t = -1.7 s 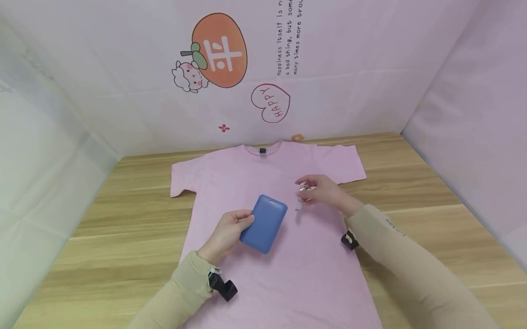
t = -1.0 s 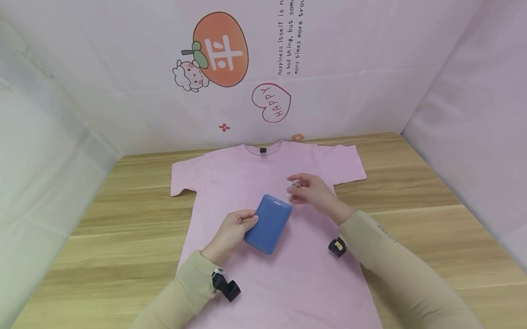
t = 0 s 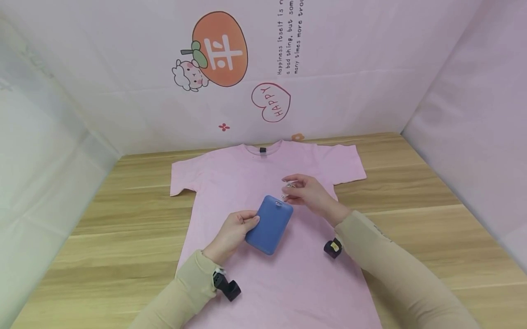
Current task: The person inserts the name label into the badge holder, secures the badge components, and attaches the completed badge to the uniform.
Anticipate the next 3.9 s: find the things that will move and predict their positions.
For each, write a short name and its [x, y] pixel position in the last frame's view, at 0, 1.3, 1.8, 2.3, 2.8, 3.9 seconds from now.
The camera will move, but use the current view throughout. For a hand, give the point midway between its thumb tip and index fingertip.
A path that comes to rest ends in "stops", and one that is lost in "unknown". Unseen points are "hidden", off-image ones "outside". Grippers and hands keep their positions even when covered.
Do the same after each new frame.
blue badge holder: [269, 225] [271, 232] [273, 234] [274, 235] [272, 237] [269, 239]
metal badge clip with pin: [287, 189] [279, 192] [278, 192] [278, 194] [278, 195] [276, 199]
left hand: [266, 218] [273, 223] [275, 220] [277, 218] [279, 214] [282, 212]
right hand: [288, 185] [276, 192] stops

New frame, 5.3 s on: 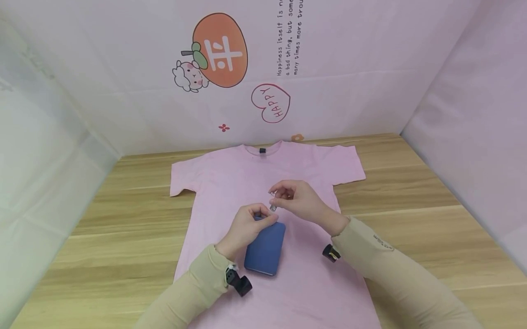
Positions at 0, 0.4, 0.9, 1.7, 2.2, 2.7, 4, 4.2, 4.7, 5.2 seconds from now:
right hand: [275, 198] [276, 199] [276, 200] [276, 200] [277, 199] [288, 195] [290, 205] stops

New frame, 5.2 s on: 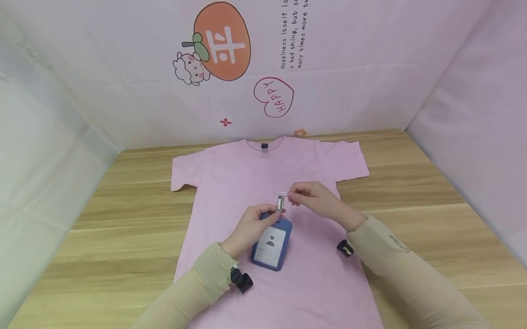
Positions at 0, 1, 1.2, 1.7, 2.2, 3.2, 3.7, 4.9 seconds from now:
blue badge holder: [272, 243] [273, 247] [273, 246] [275, 243] [273, 246] [275, 245] [276, 240] [283, 232]
metal badge clip with pin: [281, 202] [281, 208] [279, 205] [280, 202] [277, 205] [277, 204] [282, 199] [289, 194]
left hand: [287, 213] [282, 199] [282, 198] [282, 196] [279, 199] [279, 197] [282, 191] [291, 187]
right hand: [294, 199] [293, 201] [293, 199] [291, 196] [288, 198] [288, 198] [298, 191] [314, 182]

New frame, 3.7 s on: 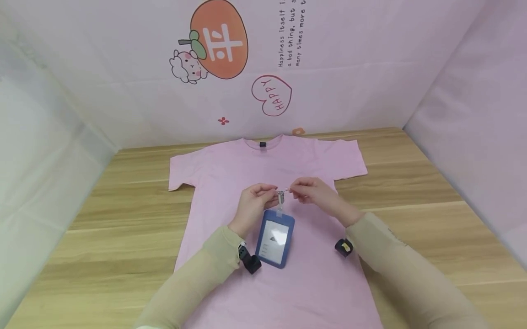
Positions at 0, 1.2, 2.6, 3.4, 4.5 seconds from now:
blue badge holder: [275, 239] [281, 231] [294, 220] stops
metal badge clip with pin: [281, 197] [287, 192] [303, 190] stops
left hand: [281, 190] [289, 185] [305, 185] stops
right hand: [297, 190] [312, 180] [315, 182] [317, 178] [320, 176]

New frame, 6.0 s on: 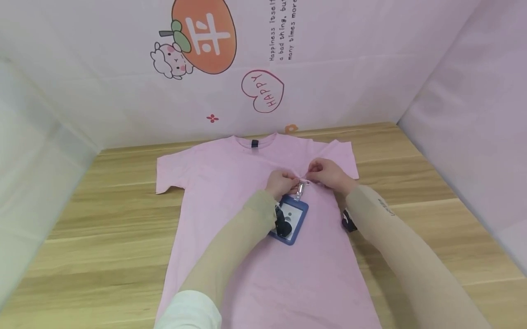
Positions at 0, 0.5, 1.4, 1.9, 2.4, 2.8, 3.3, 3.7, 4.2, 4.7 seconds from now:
left hand: [305, 182] [304, 181] [304, 178] [303, 182] [302, 184] [301, 186] [301, 186] [302, 184] [283, 183] unknown

